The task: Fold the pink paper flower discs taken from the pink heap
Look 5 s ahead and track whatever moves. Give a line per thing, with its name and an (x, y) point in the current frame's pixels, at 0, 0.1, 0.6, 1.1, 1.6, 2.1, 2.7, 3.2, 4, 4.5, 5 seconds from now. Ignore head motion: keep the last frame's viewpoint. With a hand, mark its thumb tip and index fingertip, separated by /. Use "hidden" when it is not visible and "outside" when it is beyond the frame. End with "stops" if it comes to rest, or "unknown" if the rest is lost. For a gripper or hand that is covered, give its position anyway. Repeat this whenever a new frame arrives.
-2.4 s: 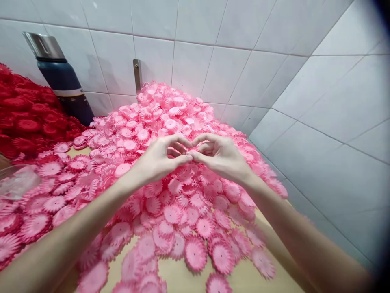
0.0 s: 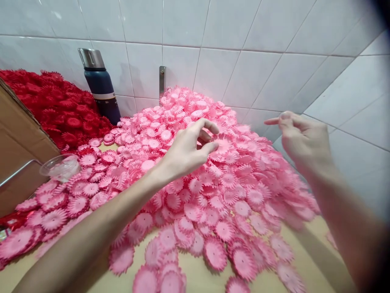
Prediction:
left hand: (220, 146)/(221, 140) (220, 151)/(224, 143) (220, 155)/(223, 147) (223, 154)/(222, 147) (235, 151)/(221, 139) (231, 150)/(219, 141) (225, 155)/(228, 147) (224, 147)/(234, 145) (222, 159)/(227, 158) (217, 154)/(218, 149) (226, 160)/(220, 149)
right hand: (281, 115)/(269, 126) (258, 125)/(245, 135) (222, 159)/(223, 151) (220, 155)/(223, 151) (226, 147)/(225, 150) (241, 126)/(243, 134) (226, 150)/(240, 167) (243, 123)/(254, 147) (262, 122)/(258, 119) (215, 158)/(212, 145) (217, 150)/(218, 148)

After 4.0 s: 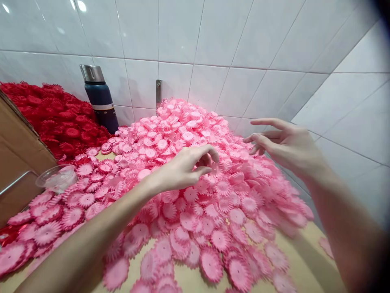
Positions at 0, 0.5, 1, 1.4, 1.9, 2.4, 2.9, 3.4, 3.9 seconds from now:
left hand: (214, 169)/(219, 168) (210, 164)/(211, 159) (217, 170)/(212, 159) (213, 160)/(207, 151) (215, 166)/(207, 152) (210, 162)/(207, 158) (221, 161)/(214, 156) (233, 216)/(226, 172) (200, 222)/(192, 208)
right hand: (250, 134)/(247, 130) (207, 169)/(205, 155) (208, 161)/(210, 159) (212, 168)/(209, 163) (209, 168)/(203, 156) (207, 167)/(205, 166) (214, 176)/(215, 175) (218, 198)/(223, 186) (204, 219)/(197, 219)

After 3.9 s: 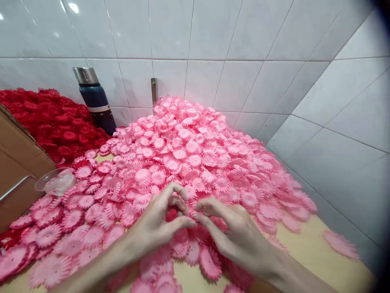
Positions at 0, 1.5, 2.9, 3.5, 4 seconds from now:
pink paper flower disc: hidden hidden (354, 201) (228, 201) (192, 207)
left hand: (196, 219)/(188, 205) (168, 202)/(170, 196) (234, 221)/(240, 211) (220, 222)/(216, 190) (196, 226)/(193, 194)
right hand: (200, 216)/(193, 216) (253, 177)/(241, 159) (357, 199)/(347, 204) (235, 218)/(238, 203) (204, 216)/(204, 199)

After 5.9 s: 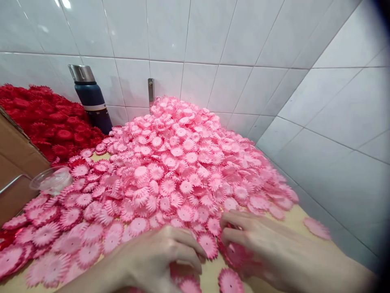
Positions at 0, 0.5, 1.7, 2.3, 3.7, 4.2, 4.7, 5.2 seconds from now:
pink paper flower disc with dark rim: (230, 282) (230, 282) (230, 282) (226, 272) (275, 231) stops
pink paper flower disc: outside outside outside outside outside outside (255, 252) (184, 205)
left hand: outside/(207, 287) (216, 285)/(213, 275) (192, 225)/(192, 238) (188, 221)/(191, 236) (201, 244)/(211, 244) (199, 241)/(208, 240) (199, 245)/(208, 236) (187, 213)/(184, 198)

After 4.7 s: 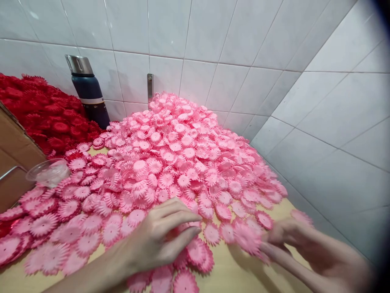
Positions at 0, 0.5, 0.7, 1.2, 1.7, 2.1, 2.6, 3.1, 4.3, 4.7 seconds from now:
pink paper flower disc: (247, 238) (178, 195) (178, 194) (183, 198) (185, 197) (184, 198) (184, 199) (185, 198) (185, 194) (182, 194)
left hand: (196, 231)/(204, 223) (185, 204)/(182, 190) (184, 204)/(182, 191) (189, 214)/(189, 199) (188, 210)/(186, 195) (190, 212)/(189, 197) (190, 213)/(188, 197) (190, 213)/(190, 198) (186, 205)/(189, 191) (187, 206)/(183, 193)
right hand: (251, 242)/(258, 243) (186, 200)/(189, 197) (186, 203)/(189, 199) (187, 196)/(192, 195) (188, 199)/(192, 197) (186, 203)/(192, 197) (187, 208)/(192, 198) (187, 209)/(193, 199) (187, 201)/(191, 196) (183, 202)/(188, 201)

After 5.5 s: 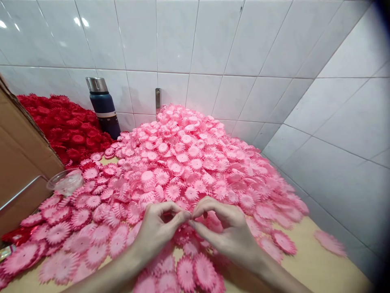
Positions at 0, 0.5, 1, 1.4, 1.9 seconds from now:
pink paper flower disc: (190, 218) (190, 221) (193, 208) (195, 212) hidden
left hand: (191, 211)/(191, 222) (192, 214)/(196, 222) (194, 217)/(196, 205) (193, 218)/(196, 207) (186, 206)/(187, 200)
right hand: (191, 221)/(192, 219) (190, 221)/(191, 222) (199, 207)/(202, 211) (207, 206)/(202, 207) (211, 200)/(208, 196)

